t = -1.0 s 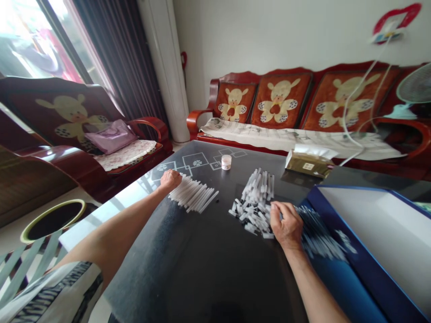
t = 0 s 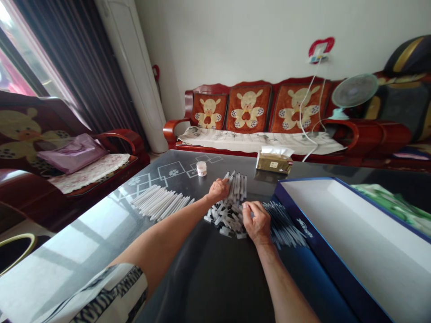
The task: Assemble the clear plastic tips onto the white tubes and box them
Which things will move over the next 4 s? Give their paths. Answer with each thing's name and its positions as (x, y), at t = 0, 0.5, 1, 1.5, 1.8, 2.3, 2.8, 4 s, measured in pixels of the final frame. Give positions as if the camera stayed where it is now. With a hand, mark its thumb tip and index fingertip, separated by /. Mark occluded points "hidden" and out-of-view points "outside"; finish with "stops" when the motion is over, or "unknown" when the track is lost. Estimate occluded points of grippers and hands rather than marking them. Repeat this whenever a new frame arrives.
white pen tube: (226, 178) (214, 183) (218, 195) (216, 201) stops
left hand: (229, 188)/(230, 186) (212, 187)/(215, 187) (216, 201)/(226, 196) (224, 206)/(228, 200) (231, 208)/(233, 204) (228, 206)/(229, 202) stops
right hand: (247, 205)/(242, 205) (247, 205)/(242, 206) (247, 204)/(244, 197) (244, 206)/(241, 204) (241, 206)/(238, 208) (235, 207)/(235, 202) stops

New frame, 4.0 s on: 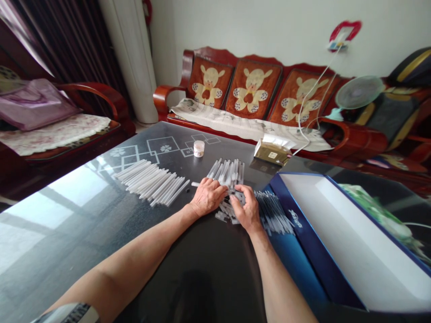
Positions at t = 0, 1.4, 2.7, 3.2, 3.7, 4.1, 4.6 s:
white pen tube: (211, 187) (206, 185) (215, 171) (223, 191) (226, 195) stops
left hand: (227, 193)/(226, 190) (225, 191)/(223, 190) (219, 173)/(220, 170) (217, 193)/(220, 187) (227, 199)/(225, 195) (226, 199)/(223, 204) (228, 199)/(224, 198)
right hand: (235, 196)/(235, 189) (243, 194)/(244, 185) (252, 194)/(249, 189) (241, 190)/(241, 191) (235, 193)/(234, 193) (234, 194)/(234, 194) (239, 189)/(234, 191)

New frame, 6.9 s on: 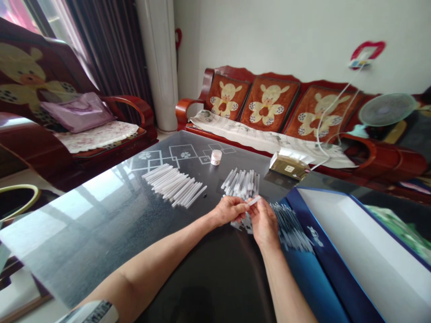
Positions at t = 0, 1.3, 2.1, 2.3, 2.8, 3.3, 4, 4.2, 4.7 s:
white pen tube: (249, 203) (170, 169) hidden hidden hidden hidden hidden hidden hidden
white pen tube: hidden hidden hidden hidden hidden (233, 174) (229, 201) stops
left hand: (252, 206)/(247, 212) (175, 165)/(173, 168) (224, 175)/(222, 175) (228, 176)/(227, 175) unknown
right hand: (261, 200)/(256, 198) (258, 207)/(255, 204) (262, 207)/(257, 204) (262, 207)/(257, 204) (261, 208)/(256, 205) (262, 207)/(258, 202) (254, 208)/(251, 208) stops

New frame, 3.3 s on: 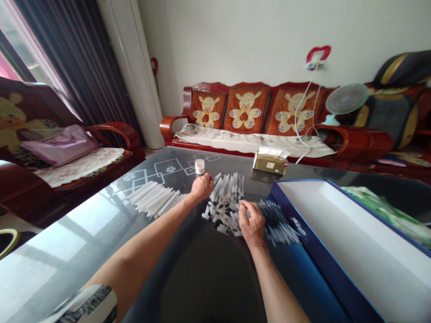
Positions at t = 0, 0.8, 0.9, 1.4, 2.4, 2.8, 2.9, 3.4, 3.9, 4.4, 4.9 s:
white pen tube: (215, 179) (212, 207) (211, 206) (210, 206) (209, 206) (209, 206) (210, 205) (209, 206) (209, 206) (201, 204) (204, 204)
left hand: (212, 185)/(213, 183) (228, 211)/(228, 208) (226, 210)/(227, 208) (225, 210)/(226, 208) (225, 210)/(226, 207) (224, 210)/(225, 207) (225, 210)/(225, 208) (225, 210)/(225, 208) (224, 209)/(224, 207) stops
right hand: (243, 206)/(239, 202) (235, 208)/(233, 210) (234, 209)/(232, 209) (233, 209)/(231, 208) (233, 209)/(232, 207) (233, 210)/(232, 205) (234, 208)/(231, 207) (234, 208)/(231, 208) (232, 210)/(231, 207) (250, 205)/(248, 202) (228, 210)/(224, 206)

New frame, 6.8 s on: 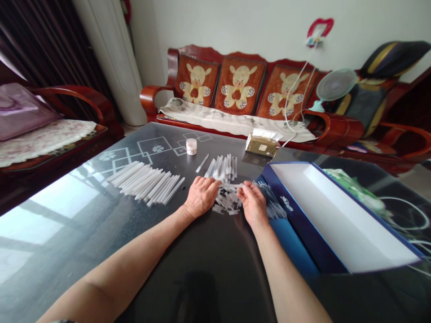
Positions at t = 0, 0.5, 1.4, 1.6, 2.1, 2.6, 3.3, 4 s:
white pen tube: (227, 186) (222, 189) (217, 188) (214, 186) (206, 180) (164, 180) hidden hidden
clear plastic tip: (239, 186) (227, 188) hidden hidden hidden hidden hidden hidden
left hand: (217, 189)/(221, 184) (221, 192)/(220, 191) (222, 187)/(220, 196) (218, 184)/(217, 189) (211, 179)/(212, 179) (167, 179)/(166, 182) (175, 187)/(176, 182) (175, 187)/(175, 184)
right hand: (243, 186)/(244, 183) (233, 186)/(234, 186) (253, 183)/(250, 182) (240, 190)/(238, 186) (230, 194)/(229, 188) stops

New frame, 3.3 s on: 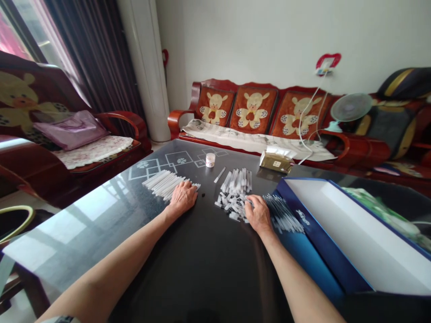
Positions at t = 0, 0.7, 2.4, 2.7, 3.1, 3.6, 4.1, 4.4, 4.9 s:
white pen tube: (220, 175) (220, 175) (221, 170) (222, 179) (225, 196) (224, 195) stops
left hand: (197, 193)/(197, 190) (197, 193)/(196, 191) (224, 172)/(219, 168) unknown

